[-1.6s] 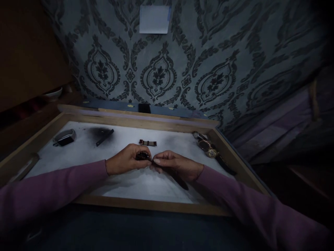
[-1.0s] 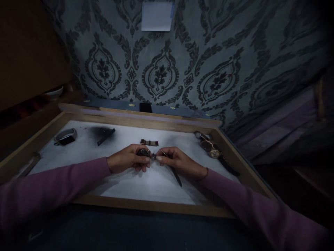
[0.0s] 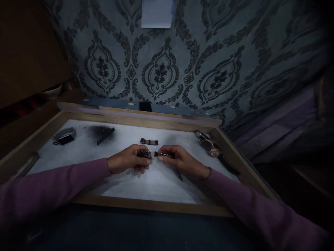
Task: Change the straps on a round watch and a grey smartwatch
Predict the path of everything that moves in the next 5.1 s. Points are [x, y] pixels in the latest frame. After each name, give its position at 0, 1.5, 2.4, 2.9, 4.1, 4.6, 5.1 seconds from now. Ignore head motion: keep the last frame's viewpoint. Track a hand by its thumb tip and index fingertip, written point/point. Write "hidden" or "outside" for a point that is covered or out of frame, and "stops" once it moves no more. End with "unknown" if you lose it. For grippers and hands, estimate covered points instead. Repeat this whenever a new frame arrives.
round metal watch case: [144, 154] [146, 155] [143, 160] [141, 166] [142, 163] [137, 151] [132, 138]
long brown leather strap: [174, 169] [163, 154] stops
thin silver spring bar tool: [164, 155] hidden hidden [164, 163] stops
left hand: [155, 163]/[150, 160] [155, 162]/[150, 160] [143, 163]/[147, 164] [144, 151]/[145, 151] [143, 171]/[145, 166] [141, 158]/[145, 158] [141, 138]/[135, 140]
right hand: [157, 157]/[158, 159] [167, 153]/[162, 152] [162, 162]/[164, 164] [163, 145]/[159, 142] [148, 162]/[146, 163] [144, 158]/[144, 165] [153, 143]/[151, 139]

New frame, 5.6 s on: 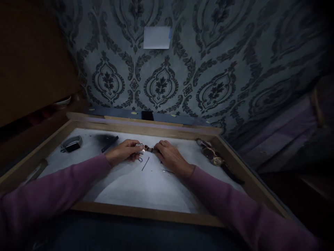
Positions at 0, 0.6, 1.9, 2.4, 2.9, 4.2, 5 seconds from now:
round metal watch case: [140, 149] [141, 151] [139, 150] [138, 155] [137, 160] [142, 155] [144, 155]
short strap with buckle: [150, 149] [152, 148] [152, 151] [150, 154] [151, 163] [156, 146] [156, 147]
left hand: [148, 146]/[142, 152] [147, 152]/[145, 151] [149, 152]/[146, 152] [147, 152]/[143, 154] [149, 158]/[144, 161] [150, 160]/[144, 158] [152, 158]/[147, 161]
right hand: [157, 152]/[154, 152] [160, 152]/[157, 151] [158, 154]/[156, 154] [150, 160]/[151, 156] [149, 163]/[148, 160] [154, 144]/[160, 141] [155, 146]/[161, 144]

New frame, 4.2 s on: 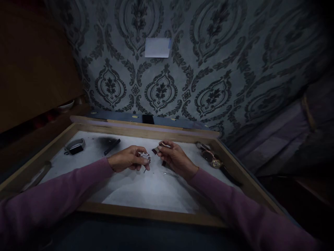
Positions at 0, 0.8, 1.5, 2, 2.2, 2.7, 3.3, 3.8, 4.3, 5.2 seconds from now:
round metal watch case: [145, 158] [147, 157] [143, 154] [141, 160] [142, 161] [141, 161] [144, 164] [143, 164] [143, 163] [144, 159]
short strap with buckle: [158, 149] [158, 150] [155, 153] [154, 155] [157, 154] [157, 155] [158, 160] [160, 163] [157, 162] [154, 164]
thin silver spring bar tool: [168, 174] [168, 174] [168, 174] [168, 174] [168, 174] [171, 165] [176, 152] [160, 147] [157, 154] hidden
left hand: [153, 163]/[146, 160] [154, 160]/[149, 163] [154, 158]/[148, 158] [151, 157]/[148, 160] [151, 157]/[149, 160] [151, 157]/[148, 160] [153, 163]/[150, 165] [154, 165]/[152, 168] [154, 165]/[150, 166] [154, 164]/[150, 165]
right hand: [156, 147]/[161, 144] [157, 148]/[163, 147] [155, 151]/[161, 150] [160, 149]/[163, 150] [170, 163]/[170, 165] [170, 173]/[167, 175] [175, 152]/[174, 151] [159, 145]/[162, 151] [156, 154]/[157, 159] [154, 161]/[154, 169]

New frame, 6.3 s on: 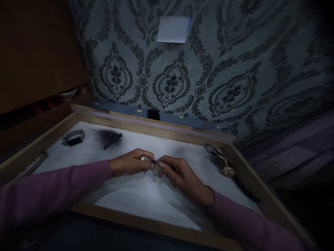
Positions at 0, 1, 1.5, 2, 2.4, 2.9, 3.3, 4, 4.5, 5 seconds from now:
short strap with buckle: [157, 167] [159, 164] [159, 164] [159, 166] [160, 166] [161, 156] [162, 157] [165, 160] [164, 161] [163, 162]
right hand: [158, 163]/[157, 174] [159, 159]/[161, 174] [159, 159]/[159, 173] [159, 161]/[158, 173] [158, 161]/[159, 173] [161, 152]/[163, 164] [163, 153]/[165, 167] [166, 156]/[166, 167] [165, 158]/[167, 169] [164, 159]/[166, 169]

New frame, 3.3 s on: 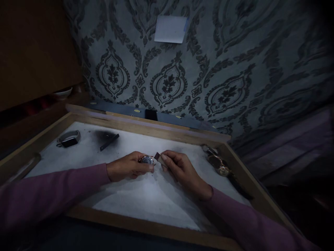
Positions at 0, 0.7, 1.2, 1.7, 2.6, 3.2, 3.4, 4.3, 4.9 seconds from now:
short strap with buckle: [159, 158] [162, 161] [161, 162] [160, 163] [160, 164] [160, 164] [159, 164] [158, 167] [157, 170]
right hand: [160, 154]/[162, 168] [163, 157]/[164, 168] [162, 159]/[164, 170] [162, 160]/[163, 170] [162, 161]/[161, 170] [163, 162]/[161, 168] [163, 162]/[161, 169] [162, 167]/[162, 175] [161, 169]/[163, 180]

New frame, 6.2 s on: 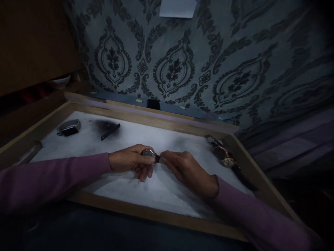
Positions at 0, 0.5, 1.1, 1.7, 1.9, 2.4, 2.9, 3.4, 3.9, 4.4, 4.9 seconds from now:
right hand: [163, 158]/[162, 167] [162, 156]/[160, 164] [163, 155]/[160, 162] [164, 155]/[162, 164] [164, 156]/[160, 163] [165, 157]/[163, 165] [164, 155]/[162, 164] [165, 154]/[159, 152] stops

